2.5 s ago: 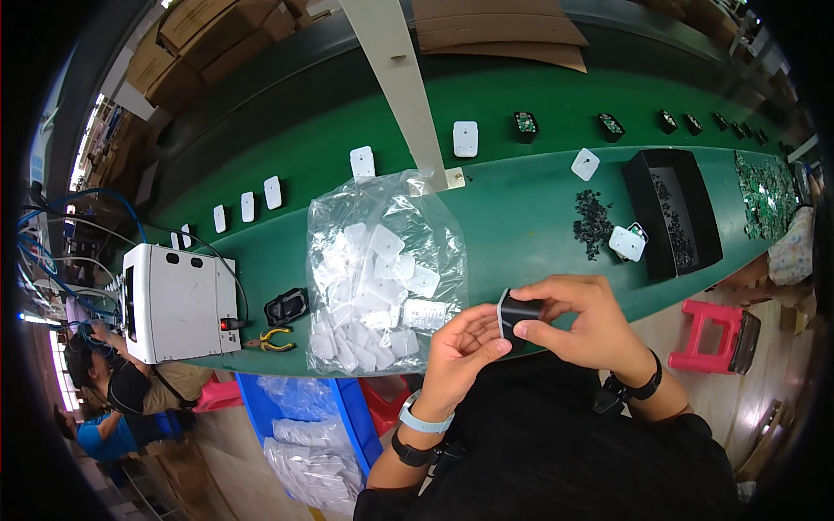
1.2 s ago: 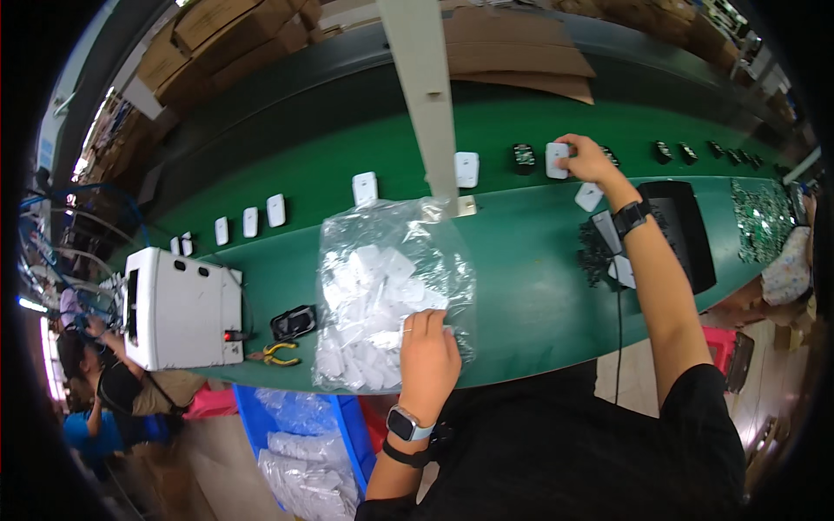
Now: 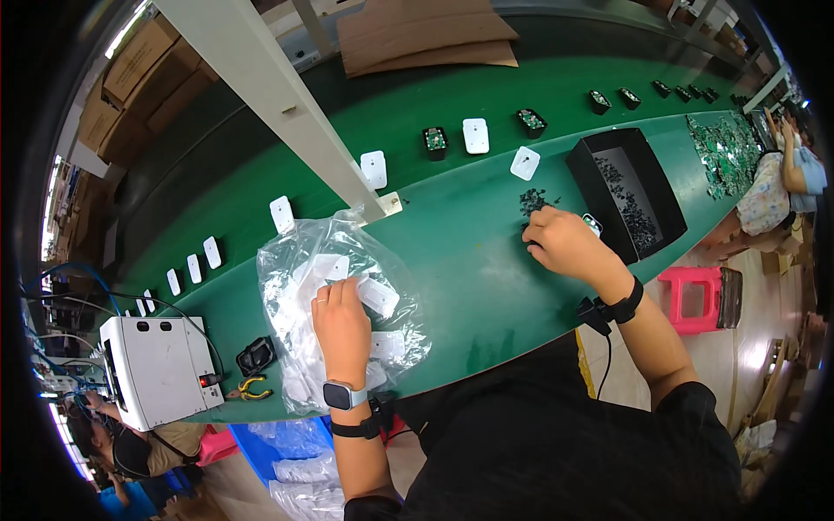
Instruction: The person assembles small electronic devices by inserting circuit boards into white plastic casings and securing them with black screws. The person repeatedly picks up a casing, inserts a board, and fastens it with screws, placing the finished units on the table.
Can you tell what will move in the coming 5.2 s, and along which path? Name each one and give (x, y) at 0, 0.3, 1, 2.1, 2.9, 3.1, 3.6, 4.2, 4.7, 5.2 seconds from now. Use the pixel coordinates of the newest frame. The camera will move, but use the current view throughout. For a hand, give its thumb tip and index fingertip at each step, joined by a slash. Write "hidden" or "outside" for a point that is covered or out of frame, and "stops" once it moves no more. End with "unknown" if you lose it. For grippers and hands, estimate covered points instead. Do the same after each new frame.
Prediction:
white plastic cover: (378, 297) (394, 308) (461, 325) (462, 328) (474, 361) (477, 365) (482, 356) (487, 345) (476, 357) (558, 314)
small black insert: hidden hidden (514, 286) hidden (488, 354) (486, 358) (490, 348) (479, 351) (472, 353) (550, 309)
left hand: (357, 297)/(352, 281) (381, 313)/(382, 297) (453, 327)/(445, 310) (441, 320)/(437, 308) (476, 373)/(474, 325) (479, 375)/(478, 327) (482, 365)/(479, 323) (486, 346)/(483, 325) (460, 355)/(469, 339) (400, 270)/(400, 256)
right hand: (536, 248)/(536, 243) (537, 243)/(538, 241) (522, 291)/(521, 285) (496, 363)/(497, 354) (509, 353)/(504, 349) (508, 355)/(502, 352) (511, 346)/(505, 342) (494, 347)/(496, 328) (479, 379)/(461, 327) (554, 330)/(530, 278)

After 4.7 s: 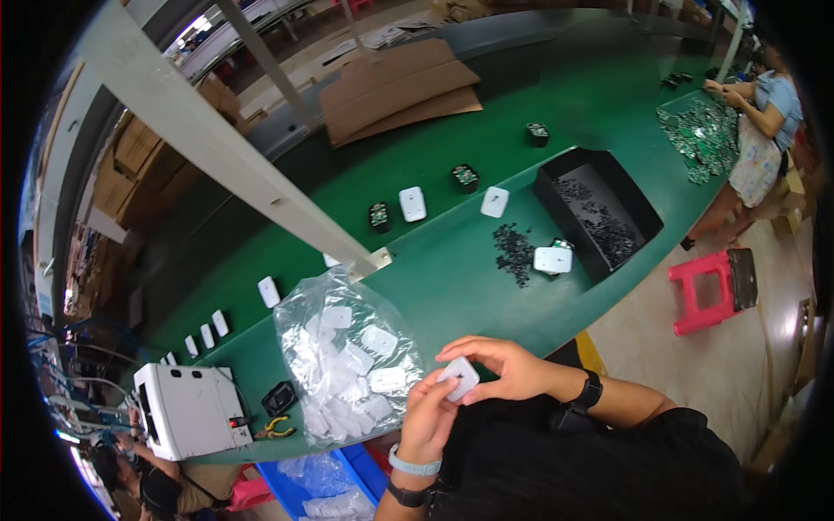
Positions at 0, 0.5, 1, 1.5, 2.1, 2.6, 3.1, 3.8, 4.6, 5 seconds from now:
white plastic cover: (457, 379) (576, 338) (681, 366) (636, 342) (516, 331) (494, 351) (489, 358) (439, 358) (437, 185) (431, 183)
black housing with circuit board: (379, 216) (379, 216) (380, 208) (380, 200) (468, 366) (474, 358) (474, 363) (429, 354) (465, 180) hidden
small black insert: (459, 378) (525, 330) (587, 341) (558, 327) (508, 338) hidden hidden (454, 357) hidden hidden
left hand: (450, 381)/(458, 367) (393, 313)/(394, 301) (352, 211)/(342, 206) (375, 208)/(364, 189) (470, 393)/(451, 348) (478, 385)/(463, 344) (479, 388)/(459, 349) (442, 371)/(428, 332) (437, 361)/(422, 343) (402, 374)/(390, 363)
right hand: (464, 399)/(442, 355) (529, 349)/(503, 306) (589, 372)/(568, 325) (559, 350)/(541, 300) (511, 379)/(497, 313) (492, 389)/(482, 337) (491, 394)/(479, 347) (463, 373)/(455, 346) (467, 182)/(462, 165) (464, 168)/(463, 142)

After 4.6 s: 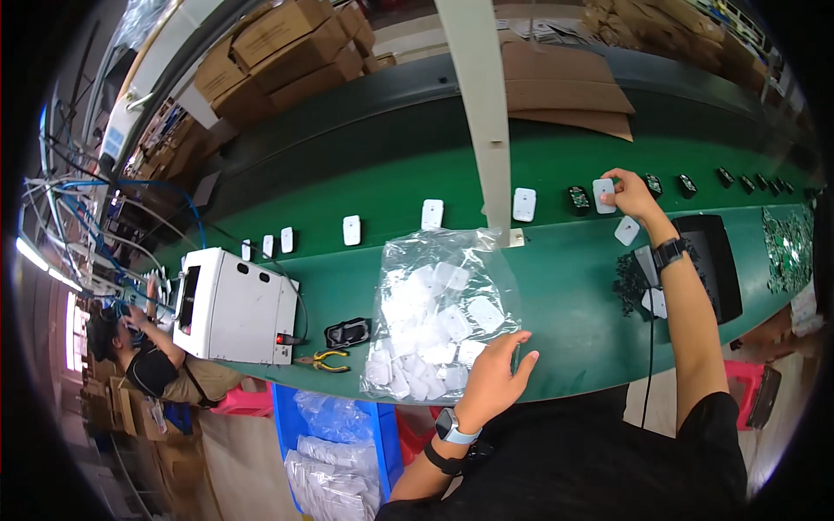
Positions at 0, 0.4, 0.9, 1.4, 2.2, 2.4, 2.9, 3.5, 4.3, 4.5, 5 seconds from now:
white plastic cover: hidden hidden hidden hidden (535, 325) (539, 327) (542, 329) (546, 331) (583, 342) (592, 344) (612, 353)
clear plastic bag of white covers: (440, 317) (440, 317) (446, 327) (449, 341) (425, 323) (443, 314) stops
left hand: (535, 355)/(526, 333) (496, 356)/(489, 341) (416, 352)/(428, 334) (398, 315)/(388, 304) (349, 266)/(348, 263) (363, 311)/(335, 301) (530, 358)/(532, 339) (544, 344)/(539, 315) (581, 357)/(572, 321) (586, 364)/(579, 325) (599, 375)/(591, 339)
right hand: (603, 201)/(602, 183) (602, 187)/(608, 163) (534, 338)/(530, 331) (505, 338)/(497, 299) (533, 337)/(536, 307) (536, 342)/(543, 311) (624, 297)/(623, 292) (617, 289)/(621, 286) (606, 357)/(615, 350) (609, 353)/(624, 346) (618, 356)/(633, 353)

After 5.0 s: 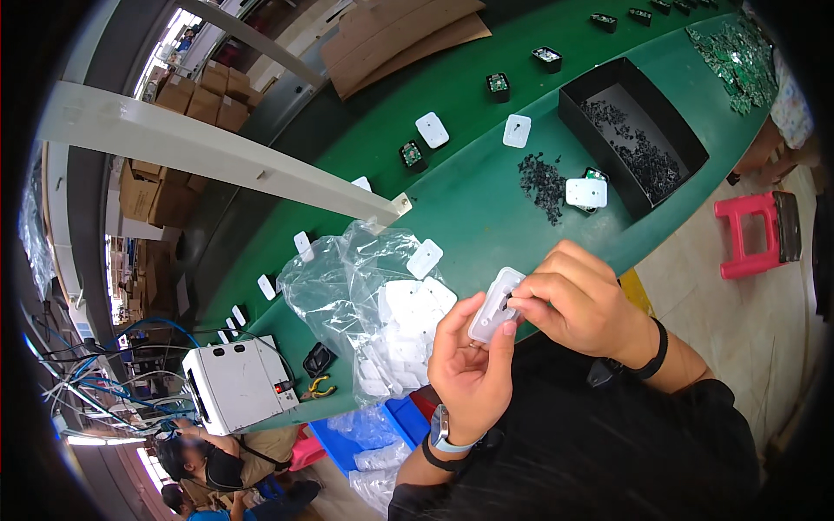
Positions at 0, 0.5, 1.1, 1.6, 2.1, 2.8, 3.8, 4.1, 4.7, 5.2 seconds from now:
white plastic cover: (496, 305) (498, 311) (456, 324) (407, 324) (437, 302) (453, 305) (442, 252) (436, 141) (402, 153) (402, 153)
black housing with circuit board: (412, 155) (412, 155) (412, 155) (394, 169) (459, 287) (450, 312) (449, 253) (447, 140) hidden hidden
small black insert: (506, 303) (501, 311) (446, 317) (418, 320) (446, 297) hidden hidden hidden hidden hidden
left hand: (508, 327)/(476, 292) (500, 328)/(472, 296) (458, 325)/(465, 314) (416, 334)/(424, 315) (426, 316)/(447, 287) (469, 323)/(471, 291) (469, 300)/(433, 280) (444, 320)/(435, 304) (441, 273)/(429, 261) (445, 274)/(430, 252)
right hand: (518, 300)/(530, 294) (518, 297)/(523, 277) (444, 209)/(450, 190) (409, 172)/(412, 165) (508, 273)/(499, 245) (475, 306)/(474, 279) (468, 243)/(461, 215) (449, 140)/(440, 122) (544, 169)/(542, 166) (538, 196)/(542, 191)

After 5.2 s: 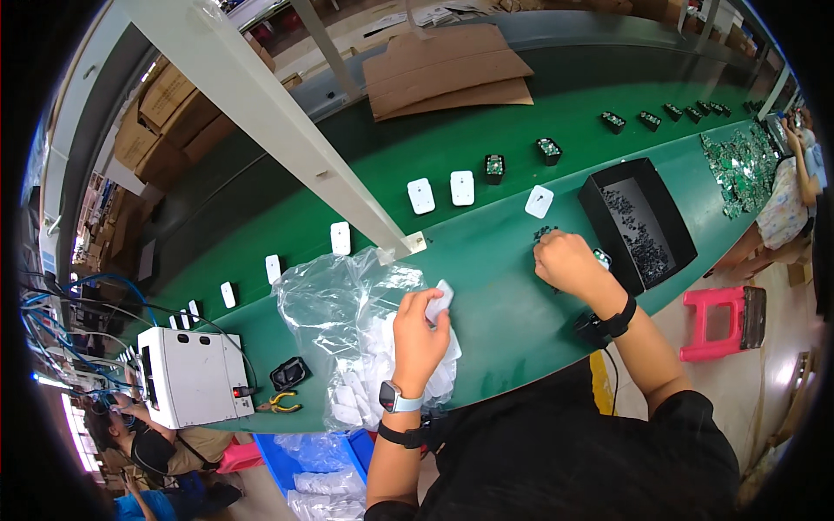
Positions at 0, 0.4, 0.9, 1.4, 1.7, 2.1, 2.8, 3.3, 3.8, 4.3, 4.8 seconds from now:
white plastic cover: (438, 301) (453, 339) (472, 350) (477, 354) (468, 357) (452, 359) (444, 342) (484, 345) (479, 358) (487, 366) (469, 372)
black housing with circuit board: (494, 168) (494, 168) (494, 168) (494, 168) (494, 168) (494, 168) (488, 301) (486, 362) (487, 365) (493, 353) (471, 355)
small black insert: hidden hidden (480, 345) (484, 355) (469, 354) (455, 354) (453, 337) hidden hidden hidden hidden
left hand: (446, 317)/(438, 293) (464, 355)/(442, 327) (477, 366)/(460, 336) (474, 367)/(465, 339) (468, 359)/(466, 347) (453, 359)/(458, 350) (428, 345)/(453, 326) (474, 360)/(484, 337) (480, 375)/(488, 354) (495, 380)/(494, 367) (490, 376)/(481, 372)
right hand: (544, 263)/(548, 259) (528, 304)/(533, 299) (494, 349)/(501, 345) (491, 357)/(480, 340) (479, 361)/(472, 342) (483, 192)/(490, 169) (523, 292)/(514, 279) (507, 360)/(516, 331) (499, 365)/(508, 337) (507, 363)/(515, 339) (493, 370)/(489, 338)

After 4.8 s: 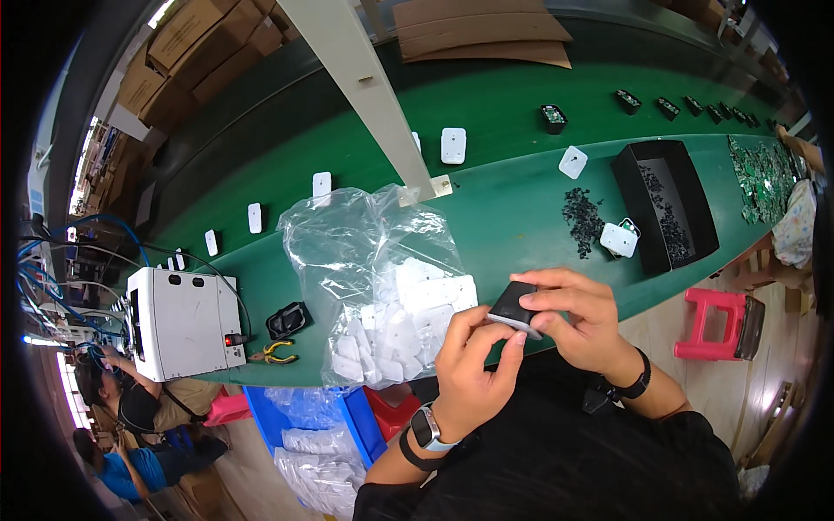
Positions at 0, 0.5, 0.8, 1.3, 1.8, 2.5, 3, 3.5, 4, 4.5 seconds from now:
white plastic cover: (513, 326) (475, 302) (481, 144) (483, 136) stops
black housing with circuit board: (516, 306) (482, 286) (495, 143) (490, 133) (490, 133) (490, 133) hidden hidden hidden hidden
white plastic cover: hidden hidden hidden hidden (436, 313) (491, 322) (500, 305) (504, 299) (499, 299) (480, 298)
small black insert: hidden hidden hidden hidden hidden hidden (513, 305) (512, 298) (510, 299) (486, 299)
left hand: (518, 336)/(510, 330) (482, 326)/(484, 304) (424, 311)/(420, 291) (436, 308)/(432, 284) (439, 306)/(444, 296) (492, 323)/(478, 289) (511, 315)/(494, 262) (510, 315)/(496, 273) (505, 313)/(490, 272) (480, 300)/(479, 291)
right hand: (524, 329)/(527, 291) (496, 304)/(481, 269) (492, 140)/(496, 126) (546, 153)/(547, 143) (574, 223)/(576, 221) (570, 221)/(571, 217) (521, 304)/(525, 297) (523, 299)/(527, 286) (521, 297)/(523, 282) (489, 304)/(492, 287)

